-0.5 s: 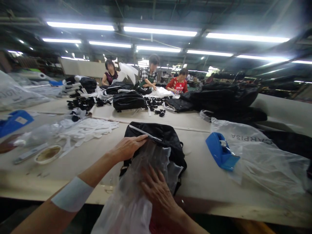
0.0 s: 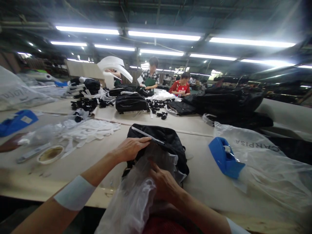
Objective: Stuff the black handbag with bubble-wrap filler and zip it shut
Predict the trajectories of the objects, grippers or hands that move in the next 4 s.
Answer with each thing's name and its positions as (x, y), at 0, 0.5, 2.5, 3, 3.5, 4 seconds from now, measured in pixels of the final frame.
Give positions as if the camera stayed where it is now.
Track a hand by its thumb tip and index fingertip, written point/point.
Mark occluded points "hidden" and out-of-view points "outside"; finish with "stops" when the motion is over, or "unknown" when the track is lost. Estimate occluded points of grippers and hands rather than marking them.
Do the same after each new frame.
black handbag: (157, 144) (153, 140) (141, 136) (138, 135) stops
clear bubble-wrap filler: (144, 182) (152, 171) hidden hidden hidden hidden
rolled black strap with white band: (156, 175) (156, 175) (156, 175) (156, 175) (156, 175) (142, 154)
left hand: (135, 149)/(151, 145) (145, 151)/(151, 146) (121, 136)/(126, 139) (119, 138)/(126, 140) (125, 141)/(130, 144) (128, 134)/(134, 130)
right hand: (155, 184)/(151, 179) (164, 163)/(159, 162) unknown

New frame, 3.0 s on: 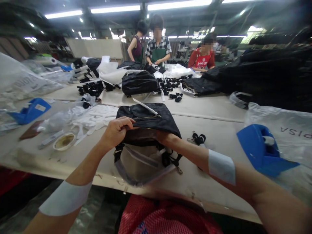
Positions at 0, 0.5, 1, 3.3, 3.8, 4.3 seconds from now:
rolled black strap with white band: (167, 157) (167, 157) (158, 149) hidden hidden hidden
left hand: (124, 130)/(133, 132) (132, 132)/(138, 134) (134, 125)/(141, 119) (138, 139)/(141, 133) (139, 146)/(143, 143) (123, 152)/(122, 150)

